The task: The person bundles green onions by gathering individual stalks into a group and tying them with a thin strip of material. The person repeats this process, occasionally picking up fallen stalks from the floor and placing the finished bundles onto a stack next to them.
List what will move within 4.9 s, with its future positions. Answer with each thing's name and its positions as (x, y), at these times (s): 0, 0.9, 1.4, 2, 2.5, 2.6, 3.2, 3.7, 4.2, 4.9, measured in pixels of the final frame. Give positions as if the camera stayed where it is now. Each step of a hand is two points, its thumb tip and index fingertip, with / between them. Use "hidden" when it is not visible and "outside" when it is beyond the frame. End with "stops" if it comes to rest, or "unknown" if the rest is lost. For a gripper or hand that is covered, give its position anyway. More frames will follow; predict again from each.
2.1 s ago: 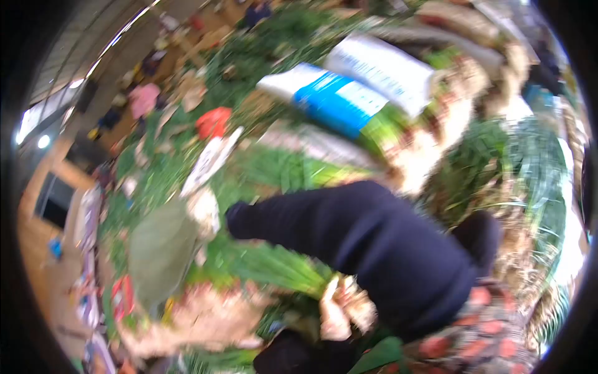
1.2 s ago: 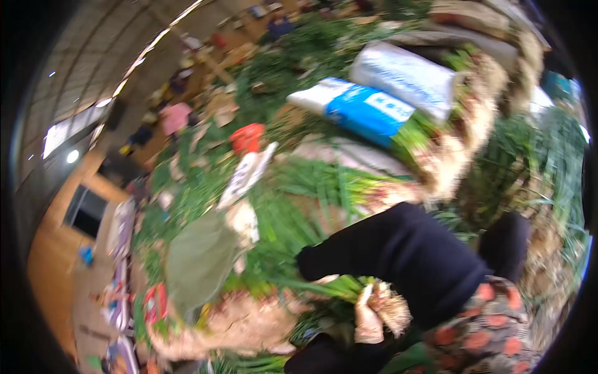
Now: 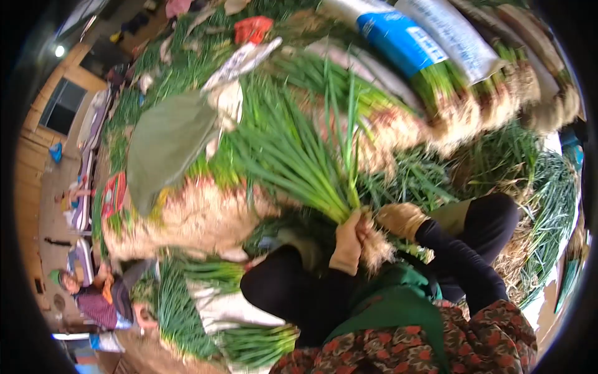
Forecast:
bunch of green onions: (318, 187) (327, 180) (331, 181) (302, 175) (316, 177) (318, 178) (321, 179) (304, 172) (312, 169) (322, 170)
left hand: (357, 211)/(367, 212) (364, 210)/(361, 208) (361, 207)/(369, 212) (323, 202)/(332, 206) (346, 197)/(355, 192) (347, 194)/(355, 190) (354, 205)/(362, 205) (337, 199)/(347, 189) (344, 192)/(356, 190) (356, 204)/(372, 211)
right hand: (383, 218)/(383, 216) (369, 190)/(369, 193) (361, 182)/(359, 185) (388, 213)/(384, 207) (367, 194)/(366, 188) (381, 189)/(377, 186) (366, 192)/(363, 198) (378, 176)/(376, 171) (370, 198)/(367, 191) (364, 169)/(365, 173)

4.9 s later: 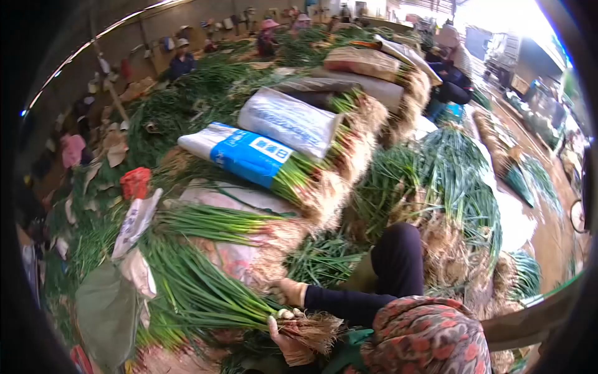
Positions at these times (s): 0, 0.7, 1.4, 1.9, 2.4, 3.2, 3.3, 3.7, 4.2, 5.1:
bunch of green onions: (229, 307) (221, 302) (227, 311) (230, 306) (224, 301) (214, 301) (210, 305) (216, 306) (224, 309) (227, 305)
left hand: (271, 318)/(286, 316) (257, 316)/(263, 303) (259, 319)/(270, 315) (261, 318)/(268, 312) (258, 319)/(263, 310) (252, 311)/(255, 300) (251, 316)/(254, 303) (250, 313)/(258, 300) (254, 320)/(260, 308) (258, 313)/(267, 306)
right hand: (266, 287)/(268, 289) (255, 249)/(256, 247) (262, 286)/(261, 294) (264, 277)/(266, 282) (259, 297)/(256, 294) (329, 204)/(324, 205) (272, 233)/(270, 220) (266, 261)/(269, 256) (257, 293)/(255, 299) (272, 294)/(273, 297)

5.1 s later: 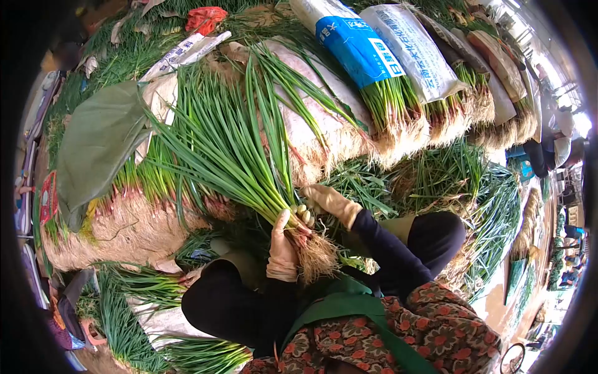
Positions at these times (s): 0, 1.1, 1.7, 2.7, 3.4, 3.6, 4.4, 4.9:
bunch of green onions: (252, 182) (251, 181) (250, 179) (239, 183) (254, 179) (259, 178) (257, 173) (251, 180)
left hand: (283, 211)/(297, 207) (281, 208)/(294, 203) (277, 209)/(299, 198) (267, 210)/(280, 198) (282, 207)/(296, 201) (290, 212)/(306, 210) (286, 206)/(305, 199) (279, 214)/(300, 209)
right hand: (306, 196)/(303, 199) (312, 213)/(304, 210) (321, 148)/(326, 135) (476, 208)/(474, 204) (310, 203)/(307, 202) (298, 187)/(293, 191) (329, 193)/(326, 182) (288, 194)/(281, 193)

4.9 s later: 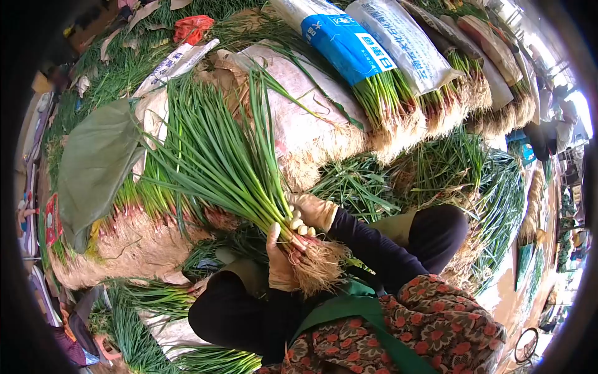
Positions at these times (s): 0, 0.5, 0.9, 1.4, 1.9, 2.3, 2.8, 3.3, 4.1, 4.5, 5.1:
bunch of green onions: (245, 192) (253, 186) (249, 186) (260, 193) (343, 214) (237, 193) (109, 277) (134, 305) outside (195, 364) (214, 353)
thin green onion stalk: (294, 100) (294, 100) (287, 90) (502, 140) hidden hidden hidden hidden hidden hidden hidden
left hand: (276, 223)/(297, 216) (282, 220)/(297, 215) (283, 218)/(295, 201) (291, 226)/(298, 207) (348, 220)/(354, 189) (245, 178)/(257, 150) (132, 359)/(124, 336) (151, 365)/(146, 343) outside (199, 357)/(198, 350) (251, 349)/(251, 344)
right hand: (285, 201)/(279, 200) (309, 181)/(314, 178) (319, 118)/(316, 105) (496, 180)/(495, 180) (404, 233)/(391, 199) (395, 265)/(381, 278) (319, 265)/(307, 246) (195, 366)/(183, 346) (334, 239)/(331, 228) (330, 240)/(330, 230) (317, 192)/(327, 174)

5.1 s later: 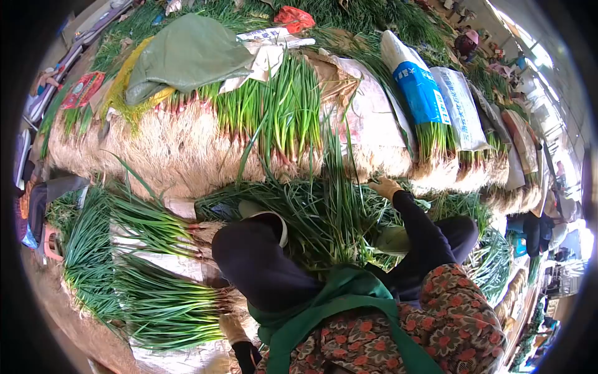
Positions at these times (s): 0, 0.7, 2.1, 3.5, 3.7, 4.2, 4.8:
blue and white sack: (418, 86) (418, 86) (425, 86) (314, 51) (329, 64) stops
large bundle of green onions: (435, 145) (435, 145) (433, 143) (399, 113) (391, 118) (403, 109) (420, 103)
left hand: (221, 317)/(224, 312) (189, 216)/(184, 204) (441, 114)/(441, 114) (310, 82)/(311, 87) (347, 113)/(346, 117) (392, 146)/(380, 141) (405, 123)/(394, 117)
right hand: (369, 185)/(378, 178) (369, 201)/(361, 188) (454, 159)/(457, 157) (437, 151)/(431, 145) (420, 173)/(417, 176) (442, 119)/(444, 125) (428, 120)/(439, 123)

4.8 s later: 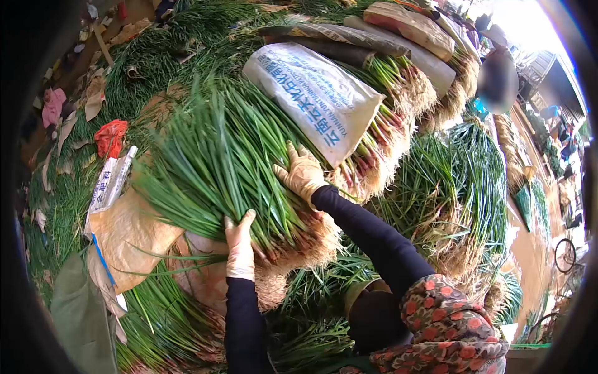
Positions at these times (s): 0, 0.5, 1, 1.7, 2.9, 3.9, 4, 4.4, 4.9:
white sack with blue lettering: (315, 98) (318, 97) (277, 129) (228, 146) (171, 313) stops
large bundle of green onions: (238, 173) (341, 158) (341, 158) (341, 158) hidden hidden hidden hidden hidden
large bundle of green onions: (374, 150) (374, 150) (374, 150) (317, 134) (209, 227) stops
single green onion stalk: hidden hidden hidden hidden hidden (217, 342) (221, 373) outside outside
left hand: (252, 211)/(238, 205) (267, 252)/(241, 230) (290, 152)/(301, 149) (232, 170)/(244, 159) (212, 365)/(220, 356) outside outside outside outside
right hand: (276, 166)/(294, 142) (383, 107)/(390, 101) (374, 149)/(369, 139) (385, 154)/(376, 148) (319, 241)/(313, 225) (254, 360)/(257, 350) outside outside outside

